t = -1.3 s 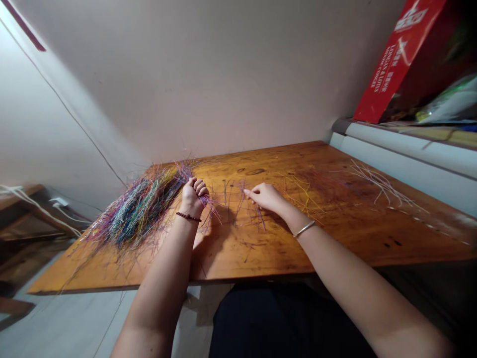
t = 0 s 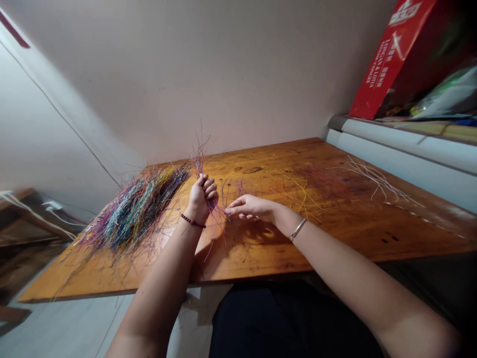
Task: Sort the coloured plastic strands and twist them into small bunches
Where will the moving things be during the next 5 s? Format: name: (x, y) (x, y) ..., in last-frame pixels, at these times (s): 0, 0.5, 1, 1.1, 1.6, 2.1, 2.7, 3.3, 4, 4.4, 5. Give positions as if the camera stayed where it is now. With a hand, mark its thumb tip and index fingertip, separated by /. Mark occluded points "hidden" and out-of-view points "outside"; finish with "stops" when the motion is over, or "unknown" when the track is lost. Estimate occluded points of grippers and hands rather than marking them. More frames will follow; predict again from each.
single red plastic strand: hidden hidden hidden hidden (219, 208) (222, 211) (233, 218) (344, 163) (342, 182) (337, 180) (330, 178)
right hand: (225, 214)/(228, 217) (229, 215)/(230, 218) (242, 218)/(241, 222) (240, 219)/(238, 221) (233, 221)/(234, 224) (243, 228)/(242, 230) (258, 231)/(252, 232) (346, 161)/(342, 162) (339, 182)/(345, 187) unknown

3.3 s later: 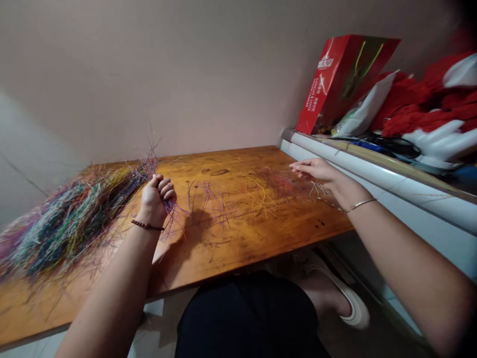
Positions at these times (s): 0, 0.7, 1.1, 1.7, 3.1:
single red plastic strand: (291, 169) (290, 184) (287, 183) (282, 181) (280, 177)
right hand: (291, 167)/(289, 169) (288, 184)/(292, 188) unknown

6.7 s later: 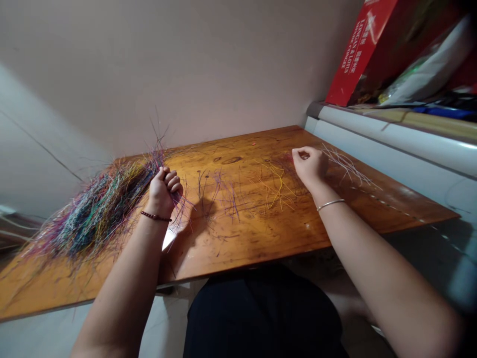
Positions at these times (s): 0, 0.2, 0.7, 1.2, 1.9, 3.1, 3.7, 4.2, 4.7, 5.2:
bunch of purple and mixed-colour plastic strands: (167, 181) (167, 180) (168, 181) (168, 181) (208, 192) (210, 192) stops
single red plastic strand: (293, 155) (292, 157) (291, 168) (290, 167) hidden hidden hidden hidden hidden hidden
left hand: (164, 166)/(164, 174) (164, 166)/(164, 174) (164, 166)/(165, 174) (166, 166)/(167, 174) (217, 188)/(215, 193) (220, 186)/(216, 194) (221, 184)/(218, 194) (226, 188)/(223, 197) stops
right hand: (296, 151)/(294, 153) (294, 154)/(293, 156) (292, 169)/(296, 170) (290, 166)/(302, 171) (241, 165)/(239, 161) (241, 181)/(232, 173) (241, 170)/(234, 165) (244, 160)/(239, 163) (260, 146)/(256, 152) (260, 146)/(254, 151)

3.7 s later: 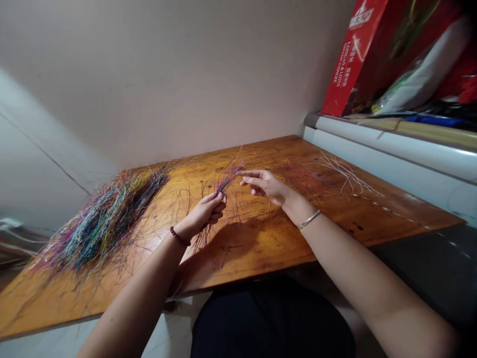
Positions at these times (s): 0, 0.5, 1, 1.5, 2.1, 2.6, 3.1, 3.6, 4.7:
bunch of purple and mixed-colour plastic strands: (215, 202) (218, 203) (216, 202) (217, 203) (218, 203) (218, 204) (198, 196) (210, 205) (213, 205)
single dark plastic strand: hidden hidden (241, 177) (239, 176) (237, 178) (240, 177) (265, 157) (241, 178) (246, 171)
left hand: (225, 195)/(222, 204) (229, 198)/(227, 207) (226, 196)/(223, 205) (228, 199)/(225, 206) (229, 199)/(224, 206) (229, 199)/(225, 207) (203, 184)/(197, 193) (226, 193)/(227, 198) (230, 195)/(231, 199)
right hand: (244, 180)/(237, 175) (246, 171)/(242, 174) (261, 157)/(258, 163) (261, 158)/(256, 162) (255, 160)/(250, 164) (259, 158)/(255, 163) (271, 151)/(266, 156) (238, 178)/(237, 183) (247, 171)/(246, 172)

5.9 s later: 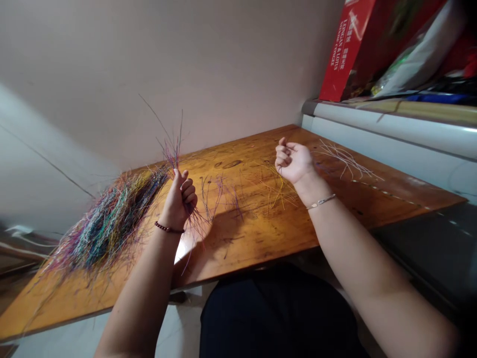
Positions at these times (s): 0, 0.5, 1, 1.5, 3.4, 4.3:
bunch of purple and mixed-colour plastic strands: (181, 189) (176, 189) (176, 191) (159, 192) hidden (288, 329)
single dark plastic strand: (282, 146) (291, 143) (288, 145) (261, 155) (189, 208) (168, 228)
left hand: (178, 170)/(186, 177) (167, 169)/(179, 177) (160, 174)/(177, 178) (145, 178)/(154, 183) unknown
right hand: (281, 143)/(283, 144) (296, 135)/(291, 140) (287, 137)/(290, 143) (262, 157)/(264, 157) (186, 198)/(194, 199) (275, 278)/(294, 320)

